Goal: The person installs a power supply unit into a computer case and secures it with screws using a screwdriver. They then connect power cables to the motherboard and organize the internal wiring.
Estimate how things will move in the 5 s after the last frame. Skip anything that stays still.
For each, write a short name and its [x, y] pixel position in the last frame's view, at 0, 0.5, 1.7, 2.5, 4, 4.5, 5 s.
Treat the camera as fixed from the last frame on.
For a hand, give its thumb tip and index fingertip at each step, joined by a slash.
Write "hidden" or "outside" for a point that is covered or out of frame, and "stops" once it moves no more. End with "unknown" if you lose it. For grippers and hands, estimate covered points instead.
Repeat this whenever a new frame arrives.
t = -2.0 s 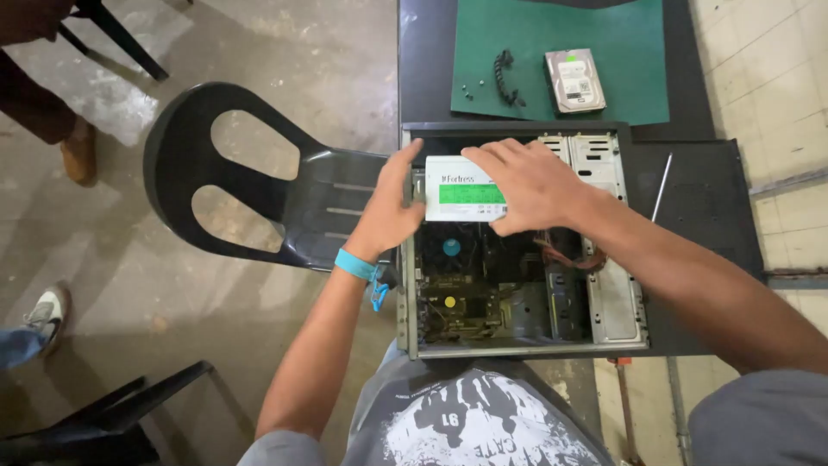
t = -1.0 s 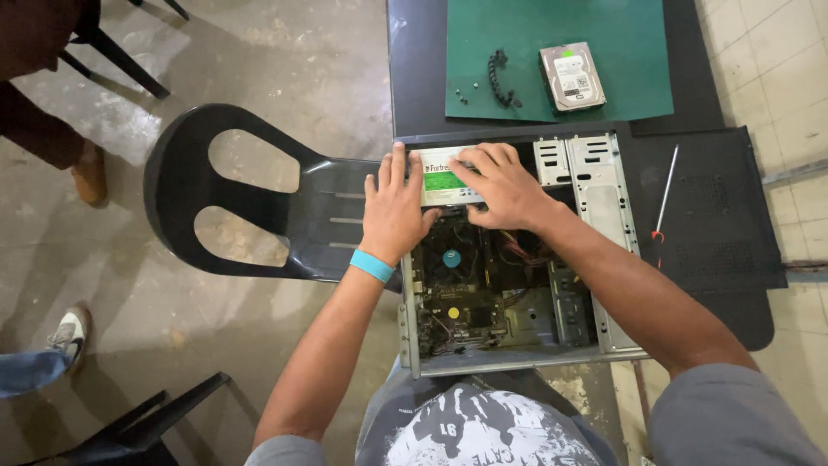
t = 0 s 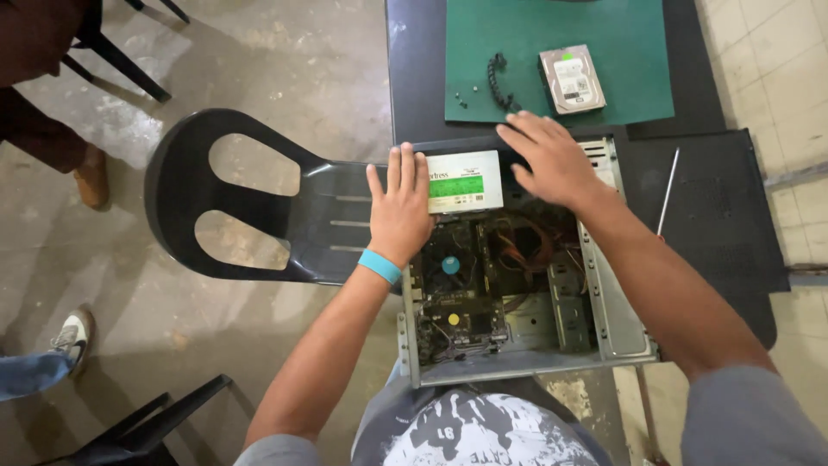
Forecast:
power supply with green label: [458, 183] [455, 184] [463, 182] [461, 184] [438, 184] [400, 237] [370, 343]
open computer case: [520, 256] [519, 251] [523, 250] [520, 250] [509, 263] [497, 284] [469, 308]
left hand: [433, 220]/[421, 158] [456, 211]/[469, 176] [485, 215]/[479, 171] [442, 170]/[421, 144] [412, 167]/[401, 151] [362, 234]/[347, 221] [341, 367]/[321, 367]
right hand: [512, 168]/[497, 128] [494, 143]/[488, 136] [509, 145]/[510, 140] [509, 141]/[510, 144] [668, 285]/[694, 271] [590, 342]/[643, 310] [587, 301]/[593, 274]

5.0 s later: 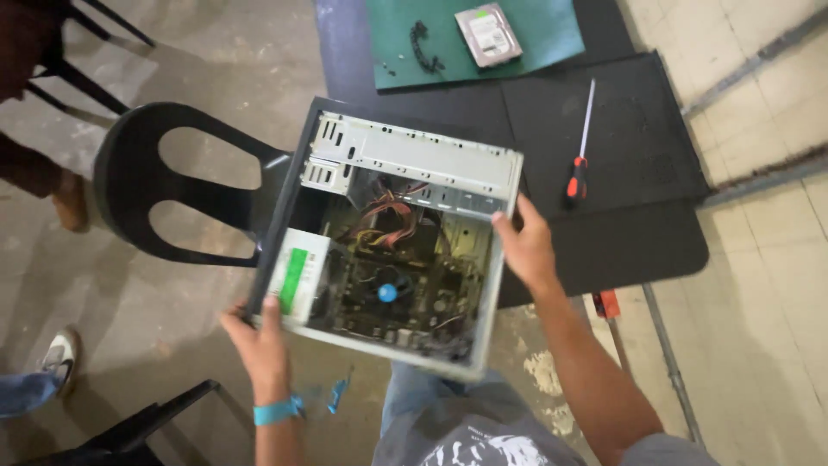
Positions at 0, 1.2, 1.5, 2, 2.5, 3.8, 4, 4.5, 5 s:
power supply with green label: [298, 278] [380, 241] stops
open computer case: [391, 237] [451, 195] [449, 184] stops
screwdriver with red and black handle: [582, 148] [582, 148] [582, 148] [582, 148] [614, 160] [502, 460] [504, 457] [505, 465] [444, 409]
small metal screws: [391, 71] [391, 71] [393, 68] [330, 42] [259, 112] [396, 423] [399, 428] [409, 428] [398, 339]
left hand: [268, 300]/[251, 305] [389, 81]/[397, 63] [383, 79]/[392, 86] [331, 48]/[330, 50] [258, 116]/[269, 132] [401, 401]/[397, 426] [403, 406]/[400, 425] [414, 401]/[400, 429] [395, 332]/[408, 323]
right hand: [499, 214]/[505, 191] [534, 134]/[542, 123] [534, 128]/[544, 119] [570, 141]/[601, 143] [610, 173]/[605, 165] outside outside outside [449, 433]/[449, 417]

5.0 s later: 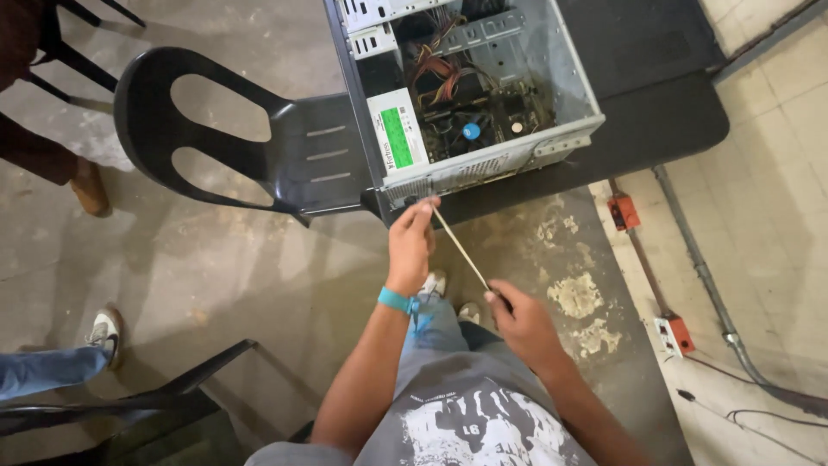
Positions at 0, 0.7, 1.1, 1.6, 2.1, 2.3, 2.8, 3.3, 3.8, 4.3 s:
screwdriver with red and black handle: [481, 278] [455, 273] [449, 270] [440, 261] [442, 263] [439, 261] [437, 258] [466, 283] [482, 313] [454, 296]
left hand: [427, 211]/[438, 202] [428, 186]/[439, 184] [437, 202]/[443, 200] [447, 200]/[442, 207] [440, 191]/[445, 203] [442, 203]/[439, 212] [445, 202]/[443, 210] [426, 216]/[451, 206] [402, 207]/[414, 210] [366, 224]/[371, 219]
right hand: [489, 296]/[487, 288] [461, 287]/[455, 284] [450, 279]/[465, 273] [458, 267]/[458, 274] [459, 261]/[454, 269] [444, 257]/[462, 254] [431, 279]/[461, 268] [486, 339]/[493, 332] [518, 368]/[523, 359] [499, 337]/[504, 328]

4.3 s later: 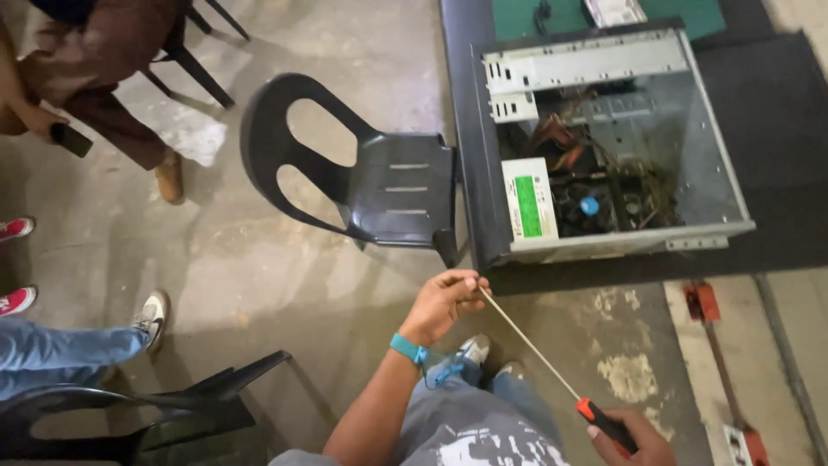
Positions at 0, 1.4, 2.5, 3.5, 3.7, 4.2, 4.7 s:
screwdriver with red and black handle: [560, 379] [518, 363] [507, 358] [502, 357] [504, 356] [496, 354] [494, 350]
left hand: [474, 282]/[478, 278] [485, 273]/[467, 274] [502, 287]/[503, 288] [500, 287]/[503, 291] [503, 288]/[496, 295] [488, 278]/[494, 285] [490, 222]/[482, 214]
right hand: [592, 429]/[597, 420] [530, 417]/[533, 415] [513, 406]/[510, 407] [519, 385]/[494, 387] [505, 392]/[507, 390] [512, 386]/[492, 394] [507, 387]/[490, 396]

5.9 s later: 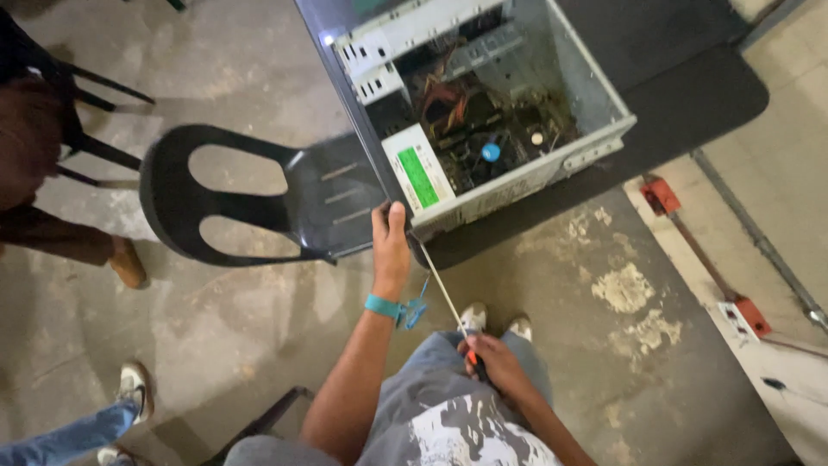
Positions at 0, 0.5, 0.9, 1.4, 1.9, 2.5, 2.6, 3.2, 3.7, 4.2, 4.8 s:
power supply with green label: [418, 172] [418, 172] [418, 172] [395, 188] [334, 180] [373, 102] [371, 101] [370, 65] [372, 53] stops
open computer case: [474, 101] [474, 101] [474, 101] [463, 107] [433, 172] [468, 150] [469, 146] [472, 96] [464, 81] stops
screwdriver with red and black handle: [459, 324] [462, 320] [466, 315] [563, 350] [696, 205] [664, 66] [663, 54] [598, 3] stops
hard disk drive: hidden hidden hidden outside outside outside outside outside outside outside [489, 89]
left hand: [396, 208]/[397, 203] [397, 205]/[398, 200] [399, 201]/[389, 197] [380, 207]/[361, 186] [314, 181]/[314, 156] [352, 91]/[335, 87] [353, 88]/[334, 85] [347, 59]/[331, 57] [346, 44]/[328, 44] outside [485, 83]/[477, 56]
right hand: [470, 336]/[461, 352] [465, 324]/[467, 351] [466, 322]/[469, 352] [563, 354]/[569, 383] [668, 225]/[658, 248] [648, 98]/[639, 111] [652, 85]/[641, 93] [590, 35]/[607, 37] outside outside [523, 52]/[469, 83]

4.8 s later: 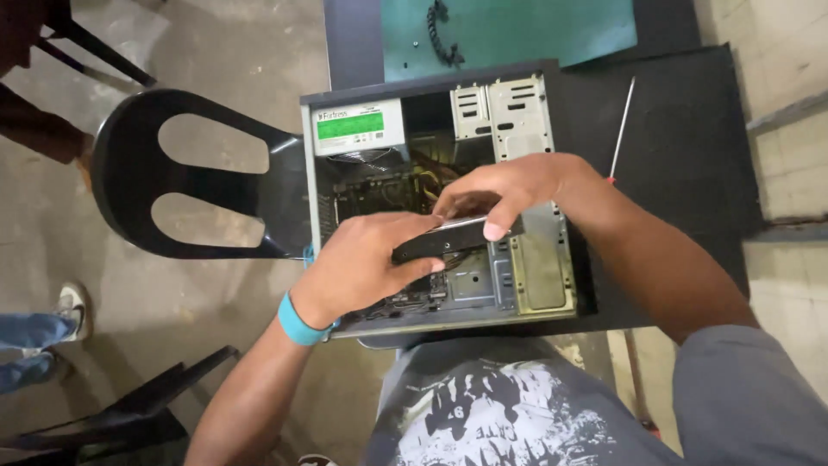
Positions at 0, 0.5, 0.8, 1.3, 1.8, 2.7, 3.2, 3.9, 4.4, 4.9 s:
hard disk drive: [453, 238] [459, 259] [464, 256] [487, 280] [494, 283] [494, 274] [494, 274] [494, 274] [494, 274] hidden
left hand: [435, 263]/[441, 225] [437, 275]/[444, 249] [448, 272]/[454, 243] [486, 293]/[497, 265] [492, 299]/[501, 279] [466, 274]/[460, 225] [318, 252]/[320, 242] [322, 249]/[324, 243] [335, 236]/[365, 230] [448, 267]/[443, 295]
right hand: [488, 241]/[434, 227] [606, 177]/[594, 156] [608, 202]/[598, 191] [588, 197]/[586, 191] [584, 198]/[583, 193] [583, 81]/[581, 74] [427, 55]/[424, 55] [415, 67]/[417, 75] [403, 170]/[392, 175] [454, 275]/[444, 270]

